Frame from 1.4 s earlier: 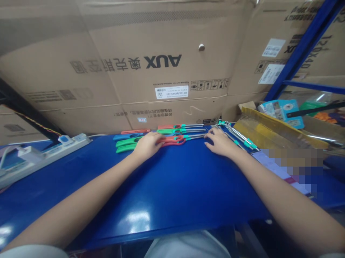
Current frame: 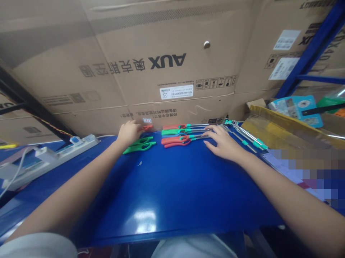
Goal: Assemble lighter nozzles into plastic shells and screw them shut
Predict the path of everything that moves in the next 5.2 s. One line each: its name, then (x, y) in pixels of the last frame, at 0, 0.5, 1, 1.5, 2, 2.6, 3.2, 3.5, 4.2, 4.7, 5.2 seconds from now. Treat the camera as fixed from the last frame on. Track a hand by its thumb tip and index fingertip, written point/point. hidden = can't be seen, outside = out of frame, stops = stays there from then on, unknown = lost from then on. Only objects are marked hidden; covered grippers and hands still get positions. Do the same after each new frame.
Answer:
red lighter shell half (base): (143, 128) (186, 167) (181, 171) (179, 160) (183, 180) (182, 174) (184, 173) (183, 173) (180, 174) (177, 175) (177, 175)
red lighter shell half (cover): hidden hidden (184, 161) (182, 152) (180, 160) (179, 161) (181, 160) (181, 160) (180, 161) (177, 161) (177, 161)
metal lighter nozzle with green collar and wires: (243, 142) (243, 142) (243, 142) (243, 142) (243, 142) (243, 142) (239, 138) (237, 136) (237, 125) (195, 150) (196, 155)
left hand: (144, 130)/(144, 132) (186, 176)/(183, 175) (174, 179)/(180, 162) (171, 167)/(173, 155) (173, 174)/(176, 164) (172, 171)/(175, 167) (170, 170)/(175, 168) (169, 170)/(172, 169) (171, 179)/(173, 172) (170, 165)/(168, 148) (169, 165)/(173, 155)
right hand: (205, 142)/(202, 138) (191, 171)/(186, 162) (195, 162)/(194, 163) (199, 154)/(205, 157) (196, 168)/(202, 166) (196, 168)/(192, 167) (208, 144)/(207, 143) (237, 139)/(239, 138) (236, 128)/(238, 126) (194, 151)/(198, 152) (195, 157)/(196, 157)

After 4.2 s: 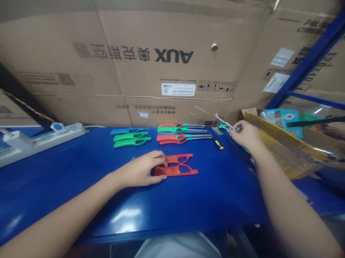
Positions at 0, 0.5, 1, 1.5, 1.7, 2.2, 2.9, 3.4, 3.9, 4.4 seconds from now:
metal lighter nozzle with green collar and wires: (233, 129) (193, 149) (195, 153) (192, 165) (194, 167) (194, 169) (193, 173) (192, 174) (187, 174) (215, 169)
left hand: (165, 176)/(168, 170) (165, 162)/(165, 145) (164, 162)/(169, 152) (166, 165)/(173, 160) (166, 167)/(174, 162) (167, 170)/(174, 168) (170, 172)/(174, 170) (170, 172)/(173, 171) (170, 171)/(174, 172) (171, 173)/(175, 173)
right hand: (231, 132)/(232, 130) (190, 150)/(194, 151) (191, 156)/(192, 156) (194, 168)/(195, 173) (195, 170)/(192, 172) (198, 173)/(195, 173) (200, 172)/(203, 178) (192, 175)/(200, 176) (186, 178)/(181, 173) (177, 177)/(178, 177)

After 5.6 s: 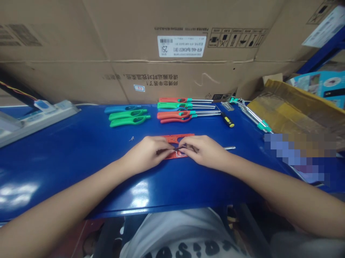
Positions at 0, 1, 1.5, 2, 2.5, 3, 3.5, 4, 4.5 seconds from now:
metal lighter nozzle with green collar and wires: (227, 148) (228, 147) (227, 145) (193, 154) (192, 154) (192, 154) (191, 153) (192, 153) (203, 154)
left hand: (172, 152)/(176, 152) (174, 159)/(176, 155) (174, 159)/(180, 154) (172, 159)/(180, 155) (172, 157)/(186, 156) (170, 159)/(186, 160) (170, 159)/(185, 158) (170, 160)/(182, 157) (171, 161)/(182, 157)
right hand: (183, 150)/(180, 150) (182, 149)/(185, 151) (183, 148)/(191, 154) (194, 153)/(195, 157) (195, 154)/(189, 157) (193, 153)/(190, 157) (192, 152)/(193, 155) (195, 155)/(191, 155) (192, 162)/(185, 158)

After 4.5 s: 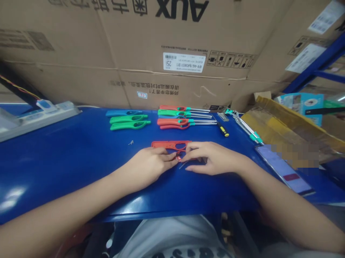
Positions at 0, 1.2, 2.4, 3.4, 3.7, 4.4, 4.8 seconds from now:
metal lighter nozzle with green collar and wires: (199, 161) (209, 157) stops
small green plastic trigger: hidden hidden hidden (202, 126) (199, 143) (193, 145) (191, 149)
left hand: (168, 166)/(179, 163) (170, 166)/(181, 164) (167, 164)/(178, 163) (165, 164)/(174, 162) (170, 163)/(173, 162) (172, 160)/(176, 158) (173, 160)/(176, 160)
right hand: (189, 168)/(182, 164) (224, 113)/(226, 110) unknown

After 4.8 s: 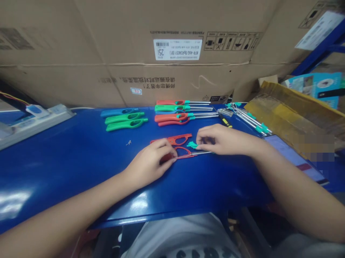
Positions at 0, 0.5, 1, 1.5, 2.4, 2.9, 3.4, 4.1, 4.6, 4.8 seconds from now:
red lighter shell half (base): (175, 154) (172, 157) (168, 155) (166, 156) (168, 154) stops
small green plastic trigger: (192, 145) (181, 152) (177, 153) (176, 154) (177, 153) (175, 152) (178, 153) stops
bunch of metal nozzles with green collars: (252, 122) (252, 122) (252, 122) (252, 122) (252, 122) (252, 122) (250, 124) (248, 126) (243, 123) (239, 123)
left hand: (173, 158)/(177, 158) (175, 162)/(177, 164) (173, 160)/(171, 153) (173, 160)/(171, 151) (173, 153)/(171, 155) (170, 152)/(173, 152) (169, 158)/(177, 151) (162, 161)/(176, 152) stops
right hand: (199, 147)/(202, 148) (188, 153)/(188, 155) (185, 154)/(185, 156) (186, 157)/(187, 160) (182, 156)/(182, 155) (182, 155)/(180, 153) (238, 112)/(235, 109) (242, 118)/(240, 112) (236, 125)/(241, 123) (237, 117)/(240, 116)

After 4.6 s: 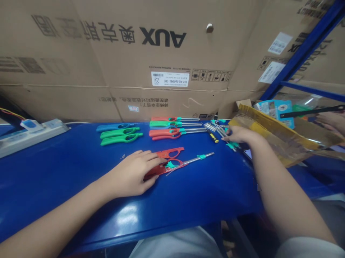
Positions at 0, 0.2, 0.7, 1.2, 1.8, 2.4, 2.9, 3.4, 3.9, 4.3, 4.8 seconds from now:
clear lighter gas tank: hidden hidden hidden (215, 121) (163, 158) (149, 158) (162, 162) (165, 163) stops
left hand: (156, 174)/(169, 165) (156, 174)/(169, 165) (157, 173)/(171, 165) (163, 174)/(170, 158) (165, 151)/(168, 158) (153, 145)/(155, 161) (165, 157)/(168, 166) (169, 162)/(170, 169) stops
right hand: (223, 140)/(227, 138) (223, 133)/(225, 132) (226, 132)/(224, 127) (208, 125)/(211, 125) (173, 170)/(170, 165) (176, 164)/(178, 166) (173, 163)/(175, 164) (174, 163)/(174, 166) (174, 162)/(170, 161) (173, 161)/(173, 163) (173, 162)/(173, 164)

